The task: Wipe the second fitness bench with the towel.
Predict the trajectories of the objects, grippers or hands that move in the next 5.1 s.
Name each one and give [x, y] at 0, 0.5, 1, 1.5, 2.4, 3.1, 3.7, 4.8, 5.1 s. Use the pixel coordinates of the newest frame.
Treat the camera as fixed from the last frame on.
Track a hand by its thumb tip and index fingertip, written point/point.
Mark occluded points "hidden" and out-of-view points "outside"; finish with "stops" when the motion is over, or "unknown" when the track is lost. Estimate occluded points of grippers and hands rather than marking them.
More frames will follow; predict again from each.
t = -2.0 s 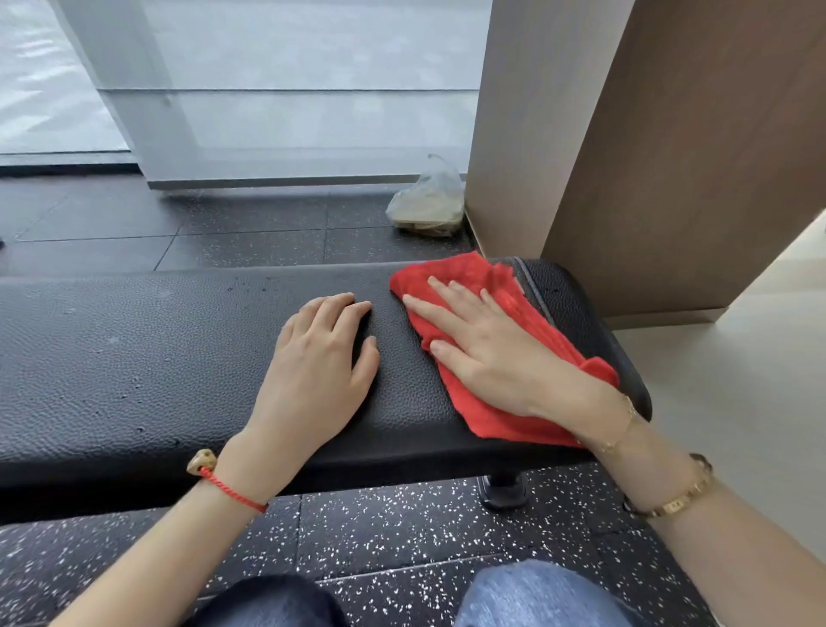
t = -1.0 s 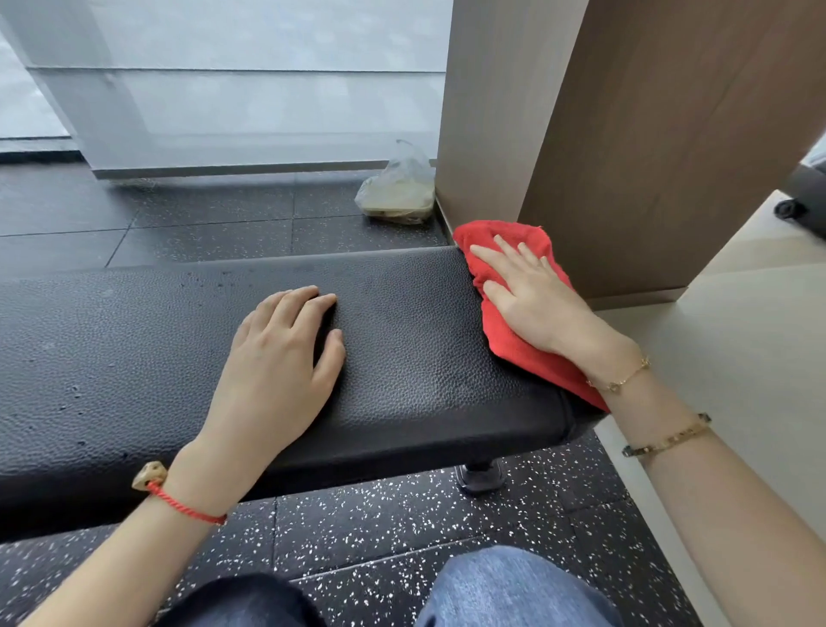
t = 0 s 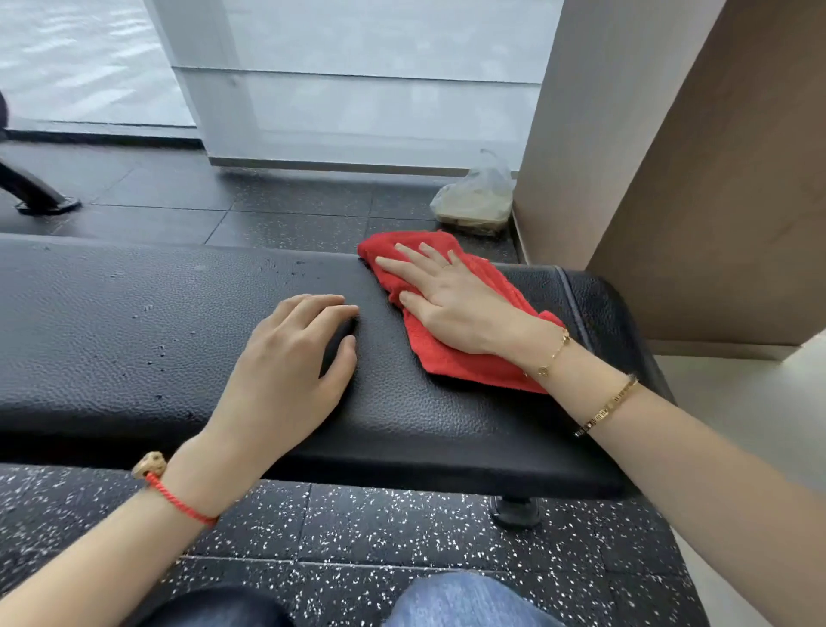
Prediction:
red towel: [458, 313] [417, 297] [438, 311] [471, 345] [495, 388] [595, 378] [580, 366] [331, 321] [233, 334]
left hand: [349, 342]/[352, 317] [300, 337]/[306, 315] [293, 348]/[300, 317] [293, 348]/[300, 318] [367, 348]/[368, 316] [381, 363]/[384, 319] [379, 363]/[386, 320] [88, 331]/[104, 306] [82, 339]/[101, 306]
right hand: [401, 291]/[377, 254] [357, 271]/[336, 239] [381, 280]/[365, 240] [417, 312]/[400, 268] [431, 364]/[411, 308] [545, 336]/[531, 288] [532, 327]/[516, 280] [270, 310]/[233, 269] [162, 332]/[125, 290]

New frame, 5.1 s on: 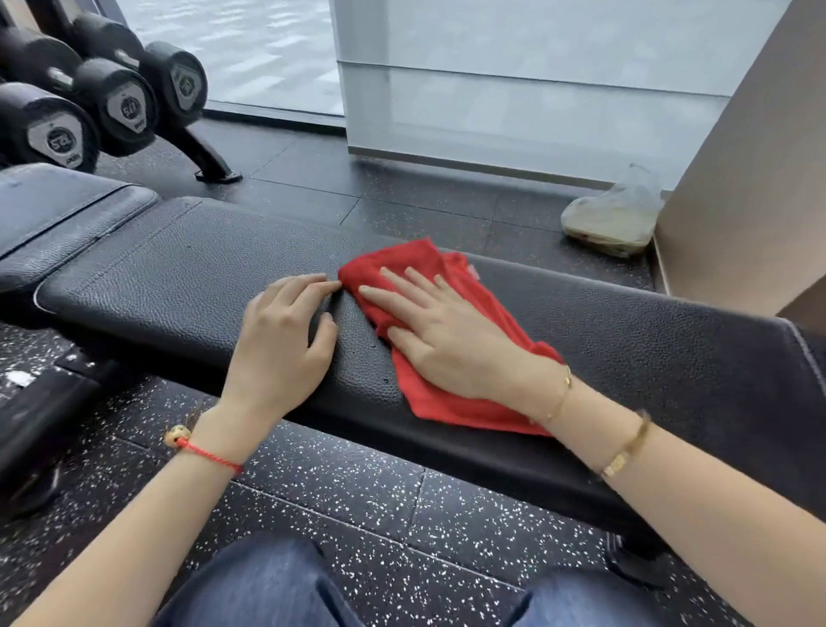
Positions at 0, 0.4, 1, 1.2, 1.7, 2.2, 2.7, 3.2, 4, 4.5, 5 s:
red towel: [445, 336] [476, 313] [427, 331] [436, 369] [454, 353] [468, 334] [464, 307] [478, 327] [450, 346] [543, 408] [603, 421]
left hand: [327, 317]/[335, 288] [326, 316]/[333, 287] [326, 318]/[333, 288] [326, 319]/[329, 290] [327, 317]/[333, 289] [328, 320]/[333, 290] [330, 317]/[333, 288] [328, 318]/[331, 290] [320, 321]/[335, 292] [335, 320]/[349, 298] [468, 343]/[480, 318]
right hand: [389, 323]/[362, 279] [422, 282]/[409, 242] [368, 306]/[359, 259] [374, 355]/[351, 301] [396, 343]/[370, 292] [415, 327]/[391, 278] [408, 288]/[394, 245] [427, 299]/[414, 255] [407, 310]/[410, 265] [499, 364]/[496, 309] [557, 377]/[550, 320]

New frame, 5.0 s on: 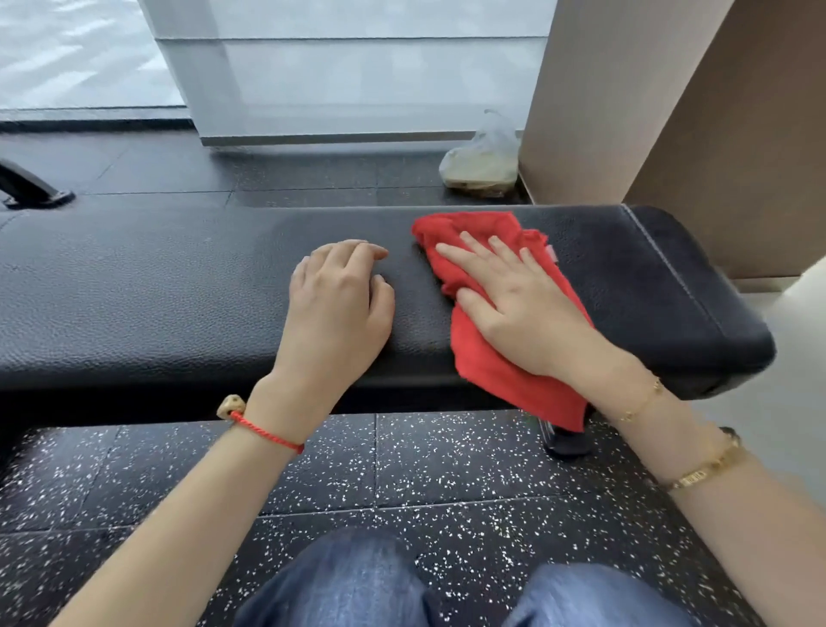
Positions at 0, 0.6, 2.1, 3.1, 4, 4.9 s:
red towel: [506, 314] [597, 322] [599, 270] [648, 313] [542, 275] [217, 283]
left hand: [373, 281]/[379, 256] [457, 287]/[455, 262] [471, 296]/[460, 263] [463, 296]/[459, 260] [393, 286]/[392, 262] [58, 290]/[72, 264]
right hand: [460, 289]/[441, 240] [551, 292]/[534, 243] [558, 239]/[544, 200] [602, 288]/[582, 243] [492, 252]/[465, 214] [155, 272]/[129, 231]

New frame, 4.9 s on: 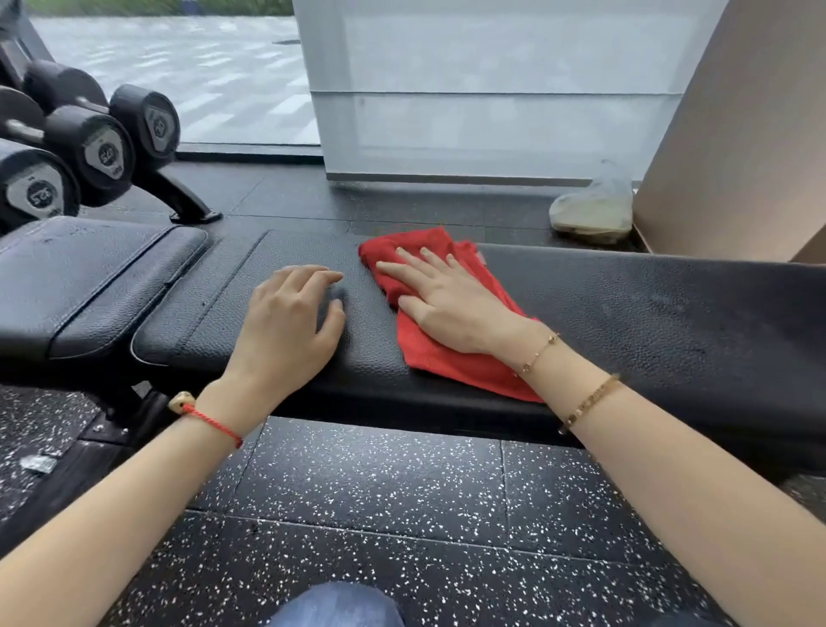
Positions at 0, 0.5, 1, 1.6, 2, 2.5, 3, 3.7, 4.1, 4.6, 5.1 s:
red towel: [445, 310] [440, 290] [488, 309] [483, 315] [428, 338] [441, 309] [527, 309] [649, 325] [570, 333] [499, 314] [286, 298]
left hand: [338, 304]/[336, 282] [339, 309]/[337, 280] [339, 309]/[336, 278] [338, 309]/[338, 279] [338, 309]/[339, 280] [339, 310]/[340, 280] [340, 308]/[344, 281] [469, 316]/[470, 292] [464, 318]/[469, 298] [329, 315]/[336, 295] [163, 302]/[180, 287]
right hand: [400, 296]/[378, 259] [400, 265]/[390, 233] [444, 281]/[433, 245] [438, 288]/[424, 250] [382, 317]/[361, 274] [395, 288]/[381, 250] [483, 278]/[472, 243] [608, 285]/[601, 248] [527, 306]/[504, 267] [444, 301]/[415, 264] [231, 285]/[213, 251]

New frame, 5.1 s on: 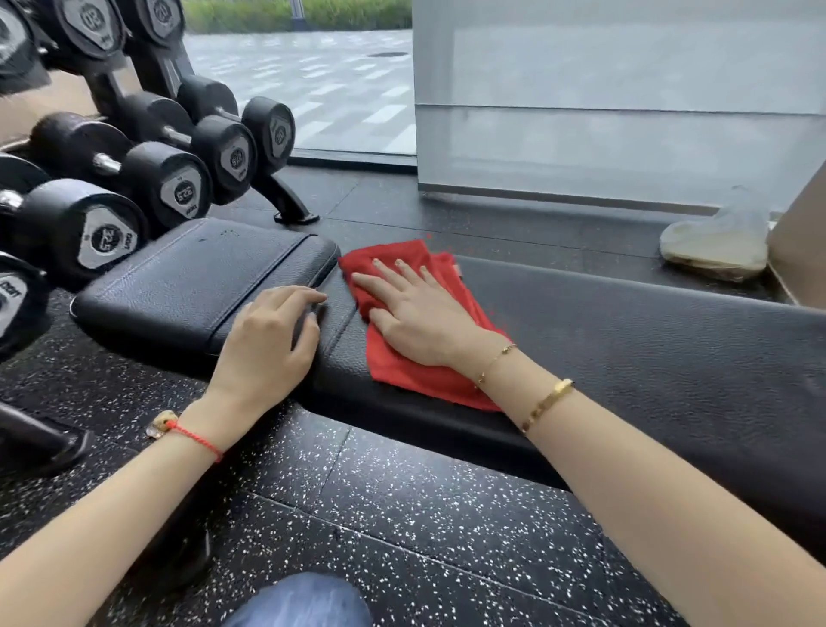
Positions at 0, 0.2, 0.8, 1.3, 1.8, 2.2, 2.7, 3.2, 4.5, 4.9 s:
red towel: [419, 323] [432, 355] [395, 355] [393, 353] [375, 349] [366, 341] [406, 323] [471, 315] [562, 343] [649, 397]
left hand: [312, 317]/[323, 302] [312, 317]/[327, 298] [309, 314]/[321, 297] [283, 316]/[291, 295] [277, 316]/[287, 300] [276, 319]/[288, 300] [277, 320]/[288, 301] [317, 315]/[321, 297] [390, 323]/[393, 298] [388, 324]/[393, 299]
right hand: [372, 306]/[355, 269] [385, 337]/[361, 295] [363, 348]/[333, 314] [356, 339]/[331, 306] [329, 337]/[309, 301] [321, 321]/[308, 280] [359, 297]/[353, 259] [427, 285]/[426, 249] [513, 306]/[512, 266] [594, 353]/[585, 303]

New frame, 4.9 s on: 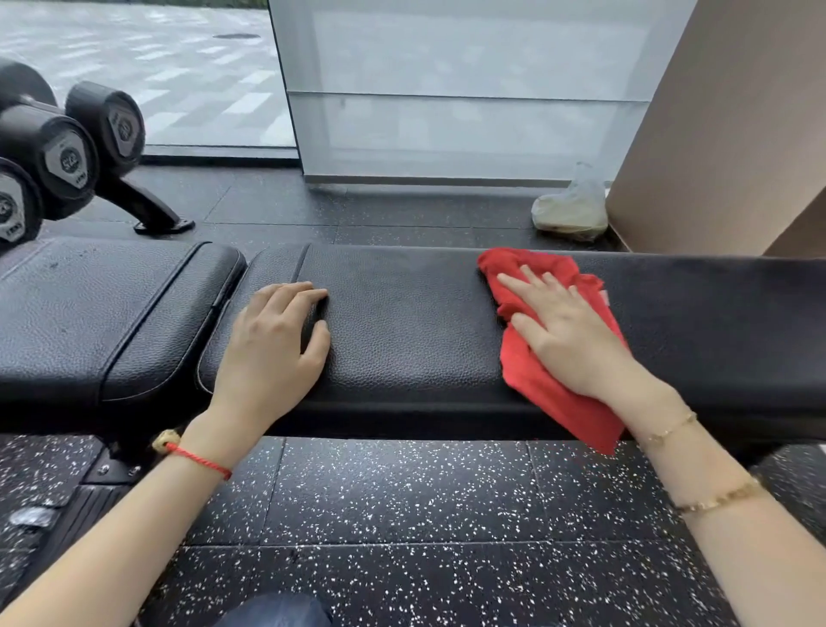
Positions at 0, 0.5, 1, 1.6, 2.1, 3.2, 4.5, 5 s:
red towel: [561, 343] [447, 343] [444, 296] [309, 301] [311, 338] [165, 299] [151, 271] [128, 301]
left hand: [322, 323]/[320, 297] [324, 323]/[322, 295] [315, 323]/[318, 298] [142, 345]/[148, 323] [145, 342]/[153, 324] outside outside outside
right hand: [514, 314]/[499, 272] [401, 323]/[379, 281] [401, 271]/[390, 239] [254, 286]/[238, 255] [251, 323]/[215, 291] [109, 277]/[102, 245] [84, 256]/[69, 227] [64, 293]/[34, 259]

